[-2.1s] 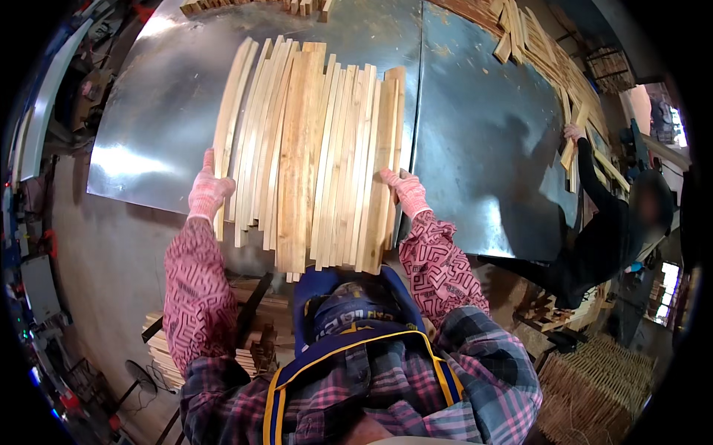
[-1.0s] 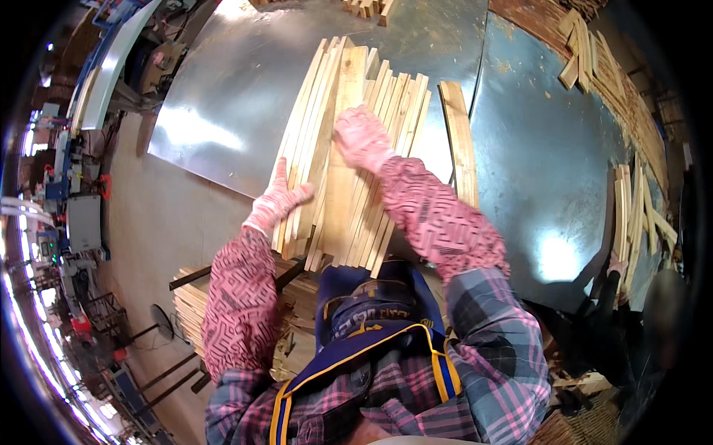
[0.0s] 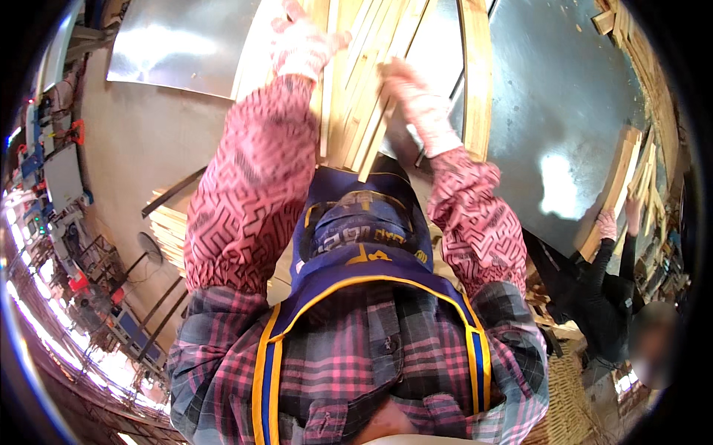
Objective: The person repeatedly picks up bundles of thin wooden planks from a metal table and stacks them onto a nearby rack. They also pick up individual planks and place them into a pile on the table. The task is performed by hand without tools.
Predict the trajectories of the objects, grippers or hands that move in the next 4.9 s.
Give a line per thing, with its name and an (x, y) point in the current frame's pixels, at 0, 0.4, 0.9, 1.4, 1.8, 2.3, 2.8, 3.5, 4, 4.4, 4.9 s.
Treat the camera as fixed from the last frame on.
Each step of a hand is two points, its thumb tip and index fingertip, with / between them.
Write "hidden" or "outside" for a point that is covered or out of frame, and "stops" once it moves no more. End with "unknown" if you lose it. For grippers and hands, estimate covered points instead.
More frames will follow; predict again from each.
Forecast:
large bundle of thin wooden planks: (351, 72) (349, 57) (332, 51) (332, 51) (332, 51) (332, 51) (332, 51) (430, 7) (419, 31) (433, 40) (380, 55)
small stack of wooden planks: (477, 72) (487, 52) (488, 74) (488, 74) (488, 74) (488, 74) (509, 59) hidden hidden hidden hidden
handful of wide wooden planks: (314, 53) (314, 63) (343, 53) (364, 54) (323, 64) (321, 9) outside (187, 105) (238, 245) (223, 248) hidden
left hand: (345, 38)/(285, 7) (330, 26)/(286, 2) (298, 67)/(265, 54) (355, 97)/(312, 44) (301, 75)/(273, 35) (341, 44)/(276, 20) outside (303, 116)/(243, 106) (266, 231)/(259, 255) (229, 245)/(212, 263) (297, 54)/(281, 38)
right hand: (403, 84)/(403, 66) (459, 87)/(498, 77) (359, 101)/(418, 74) (376, 109)/(407, 83) (355, 110)/(365, 89) (320, 123)/(343, 99) (489, 79)/(522, 66) (510, 37)/(508, 20) (525, 85)/(540, 43) (506, 100)/(518, 106) (493, 113)/(489, 111)

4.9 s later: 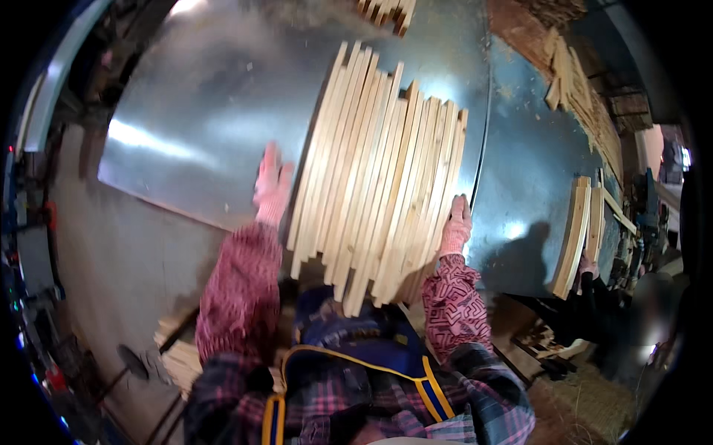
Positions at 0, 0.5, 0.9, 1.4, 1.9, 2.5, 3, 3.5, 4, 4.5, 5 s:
large bundle of thin wooden planks: (379, 178) (333, 142) (130, 92) (73, 103) (80, 82) (66, 75) hidden (76, 67) (52, 83) (101, 63) (100, 57)
thin wooden plank: hidden hidden hidden hidden hidden hidden (71, 66) (77, 56) (80, 69) (86, 71) (80, 75)
left hand: (288, 165)/(269, 146) (313, 131)/(301, 106) (191, 90)/(187, 58) (71, 144)/(66, 129) (106, 69)/(105, 64) (69, 105)/(63, 102) (78, 129)/(84, 119) (79, 99)/(77, 88) (86, 96)/(88, 85) (85, 86)/(90, 78) (74, 81)/(79, 62)
right hand: (464, 199)/(459, 196) (455, 170)/(435, 168) (370, 15)/(360, 14) (163, 30)/(161, 36) (149, 14)/(156, 17) (124, 30)/(134, 22) (118, 22)/(125, 26) (152, 5)/(156, 13) (149, 5)/(154, 9) (170, 22)/(186, 15) (152, 32)/(176, 32)

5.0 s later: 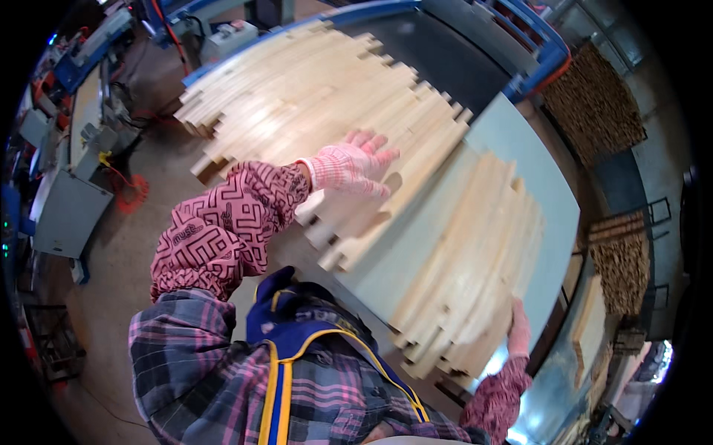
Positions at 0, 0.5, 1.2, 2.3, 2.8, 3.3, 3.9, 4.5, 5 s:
large bundle of thin wooden planks: (474, 261) (493, 240) (493, 240) (453, 217) (475, 184) (475, 184) hidden hidden hidden
left hand: (378, 193)/(386, 156) (237, 75)/(226, 54) (227, 51)/(216, 39) (354, 140)/(358, 136) (309, 267)/(314, 247) (432, 343)/(443, 330) (485, 368)/(490, 358) (500, 354)/(501, 347) (506, 424)/(505, 419)
right hand: (519, 306)/(511, 304) (414, 229)/(442, 222) (395, 260)/(426, 254) (436, 272)/(435, 261) (329, 403)/(327, 404) (382, 408)/(374, 407) (419, 414)/(411, 412) (461, 441)/(458, 440) outside

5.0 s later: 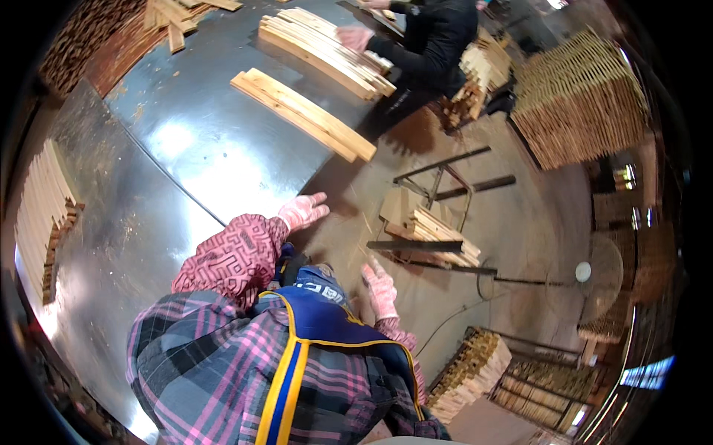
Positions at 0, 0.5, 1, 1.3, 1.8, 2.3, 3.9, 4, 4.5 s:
narrow bundle of wooden planks: (303, 113) (298, 114) (217, 185) (208, 229) (225, 198) stops
large bundle of pale wooden planks: (325, 52) (325, 52) (325, 52) (325, 52) (325, 52) (322, 89) (206, 66) (195, 67) (291, 151)
single wooden plank: hidden (345, 15) (345, 15) (345, 15) (275, 102) (271, 109) hidden hidden hidden
left hand: (321, 211)/(318, 197) (274, 193)/(260, 188) (227, 236)/(213, 238) (233, 279)/(199, 286) (277, 172)/(259, 173) (260, 177)/(242, 182) (134, 88)/(107, 92) (130, 91)/(105, 98) (270, 210)/(248, 197)
right hand: (358, 272)/(370, 257) (326, 202)/(325, 166) (304, 187)/(300, 171) (328, 182)/(322, 167) (378, 145)/(374, 132) (379, 78)/(379, 80) outside outside (327, 150)/(310, 131)

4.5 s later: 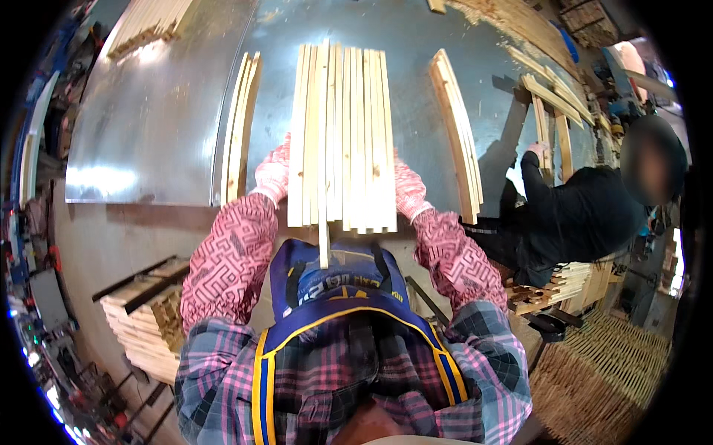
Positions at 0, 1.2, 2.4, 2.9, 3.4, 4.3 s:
narrow bundle of wooden planks: (239, 128) (239, 128) (239, 128) (213, 142) (237, 135) (207, 136)
large bundle of pale wooden planks: (341, 139) (319, 144) (355, 121) stops
few thin wooden planks: (459, 133) (401, 141) (364, 145) hidden hidden hidden
single wooden plank: hidden (512, 117) (512, 117) (493, 111) (270, 100) hidden
left hand: (297, 163)/(295, 137) (255, 194)/(256, 175) (294, 198)/(289, 176) (214, 207)/(183, 180) (235, 166)/(219, 167) (210, 184)/(176, 165)
right hand: (377, 173)/(384, 147) (407, 171)/(382, 180) (346, 183)/(360, 185) (452, 181)/(467, 172) (249, 196)/(276, 169) (429, 186)/(442, 183)

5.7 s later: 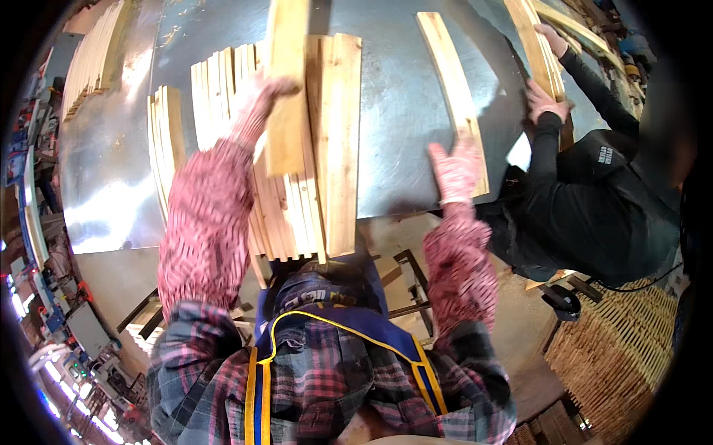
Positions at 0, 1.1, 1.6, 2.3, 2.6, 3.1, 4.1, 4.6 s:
narrow bundle of wooden planks: (165, 150) (165, 150) (165, 150) (178, 166) (177, 164) (177, 159) (184, 159) (190, 165)
few wide wooden planks: (336, 139) (381, 128) (357, 139) (339, 147) (339, 147) (339, 147) hidden hidden
four thin wooden planks: hidden (431, 91) (431, 91) (359, 121) (357, 98) (373, 162) (402, 160) (364, 162)
left hand: (294, 82)/(288, 84) (378, 259)/(386, 251) (368, 274)/(357, 235) (196, 197)/(160, 189) (199, 199)/(164, 192) (202, 192)/(161, 186) (213, 185)/(170, 174) (218, 185)/(177, 175)
right hand: (433, 144)/(466, 130) (374, 177)/(411, 146) (369, 188)/(385, 156) (361, 184)/(378, 153) (372, 161)/(413, 127) (420, 158)/(384, 159) (416, 117)/(426, 117) (393, 125)/(401, 112)

